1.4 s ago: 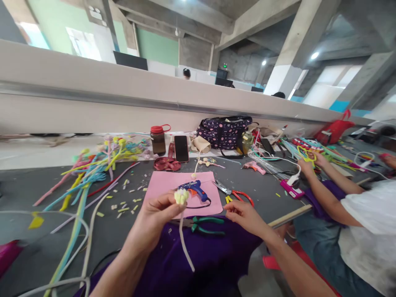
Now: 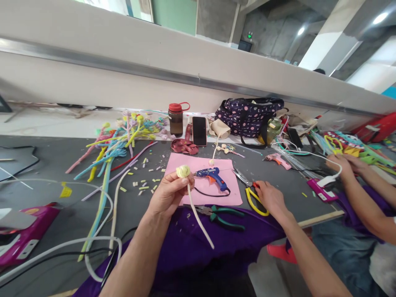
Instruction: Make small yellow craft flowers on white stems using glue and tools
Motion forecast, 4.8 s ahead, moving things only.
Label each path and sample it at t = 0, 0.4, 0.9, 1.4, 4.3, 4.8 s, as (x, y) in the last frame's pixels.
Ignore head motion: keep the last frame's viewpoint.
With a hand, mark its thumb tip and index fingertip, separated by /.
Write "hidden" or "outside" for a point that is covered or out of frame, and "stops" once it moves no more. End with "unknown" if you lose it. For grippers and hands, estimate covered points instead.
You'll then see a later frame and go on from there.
yellow craft flower on white stem: (183, 172) (182, 173) (172, 170) (171, 170) (177, 170) (179, 170)
red and yellow handled scissors: (250, 190) (248, 184) (245, 181) (245, 179) (250, 188) (250, 188)
left hand: (189, 180)/(191, 181) (189, 181)/(191, 180) (179, 178)/(181, 179) (178, 178)/(179, 178) (183, 178)/(185, 179) (185, 179)/(187, 179)
right hand: (258, 188)/(257, 185) (257, 182)/(257, 177) (251, 187)/(253, 172) (248, 188)/(250, 172) unknown

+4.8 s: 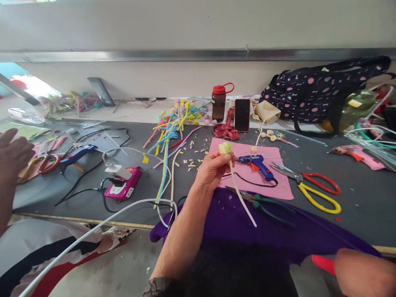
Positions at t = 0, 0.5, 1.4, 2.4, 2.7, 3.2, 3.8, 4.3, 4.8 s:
yellow craft flower on white stem: (225, 148) (229, 147) (226, 145) (225, 145) (226, 145) (224, 145) (222, 145) (227, 148) (286, 242)
red and yellow handled scissors: (304, 182) (304, 182) (304, 182) (300, 171) (300, 172) (317, 164) (330, 204) stops
purple cloth: (247, 231) (244, 221) (246, 222) (246, 223) (246, 223) (246, 223) (246, 223) (246, 223) (243, 263)
left hand: (231, 157)/(232, 158) (235, 157)/(233, 156) (233, 154)/(231, 157) (232, 154)/(231, 154) (234, 154)/(232, 155) (231, 154)/(231, 153) (229, 152)/(229, 154) (233, 156)/(233, 158) (287, 294)/(279, 256)

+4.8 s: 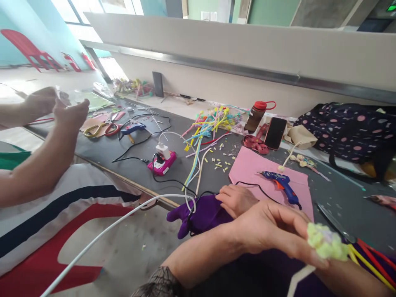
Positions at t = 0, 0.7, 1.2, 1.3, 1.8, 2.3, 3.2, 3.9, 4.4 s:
yellow craft flower on white stem: (326, 243) (276, 193) (265, 165) (274, 159) (269, 159) (270, 160) (275, 166) (275, 165) (282, 172)
green handled pliers: (284, 214) (284, 214) (284, 214) (284, 214) (284, 214) (282, 214) (379, 219) (302, 176) (322, 174)
purple cloth: (254, 266) (241, 245) (262, 250) (267, 251) (263, 224) stops
left hand: (327, 275)/(312, 256) (279, 209)/(278, 205) (273, 176)/(272, 181) (278, 171)/(278, 175) (274, 166)/(272, 170) (274, 168)/(273, 172) (280, 174)/(277, 177) (280, 173)/(283, 174) (287, 180)/(288, 180)
right hand: (220, 204)/(217, 200) (209, 186)/(209, 190) unknown

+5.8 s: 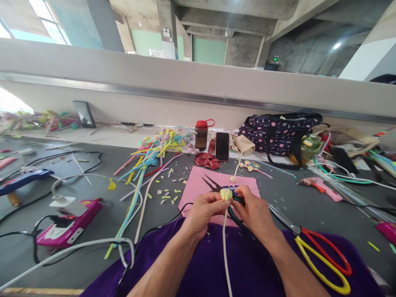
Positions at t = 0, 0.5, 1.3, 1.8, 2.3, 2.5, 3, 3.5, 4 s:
yellow craft flower on white stem: (226, 195) (214, 186) (199, 183) (189, 200) (203, 194) (197, 191) (200, 198) (200, 202) (202, 206)
green handled pliers: (231, 196) (221, 196) (235, 193) (223, 220) (218, 213) (215, 214) (219, 210) (220, 219) (256, 236)
left hand: (230, 202)/(231, 202) (220, 192)/(220, 193) (205, 192)/(206, 195) (193, 208)/(197, 208) (207, 200)/(209, 201) (203, 199)/(207, 196) (204, 207)/(207, 207) (203, 211)/(205, 211) (203, 213)/(204, 216)
right hand: (233, 200)/(235, 193) (229, 215)/(223, 195) (233, 210)/(228, 190) (232, 240)/(214, 222) (225, 229)/(218, 214) (223, 218)/(219, 225) (225, 232)/(217, 230) (223, 240)/(224, 240) (269, 265)/(266, 264)

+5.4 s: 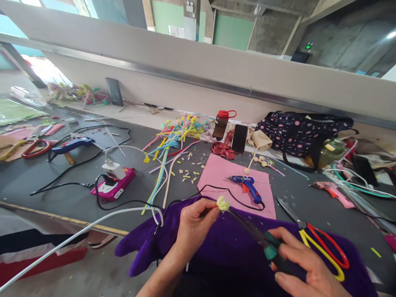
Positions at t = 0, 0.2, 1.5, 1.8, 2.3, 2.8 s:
green handled pliers: (270, 246) (269, 246) (267, 248) (267, 249) (268, 253) (270, 256)
right hand: (278, 277)/(274, 272) (276, 275)/(272, 271) (275, 276)/(272, 275) (274, 277)/(275, 277) (279, 279)/(275, 280) (285, 288)/(277, 286)

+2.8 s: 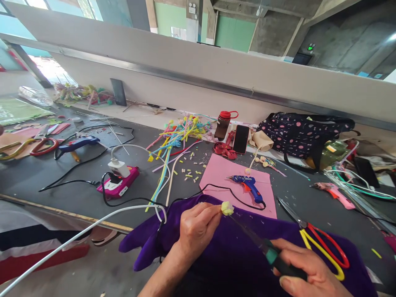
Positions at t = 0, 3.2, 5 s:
yellow craft flower on white stem: (227, 209) (224, 209) (213, 198)
green handled pliers: (271, 252) hidden (265, 243)
left hand: (220, 214)/(225, 212) (217, 213)/(221, 215) (215, 205)/(214, 209)

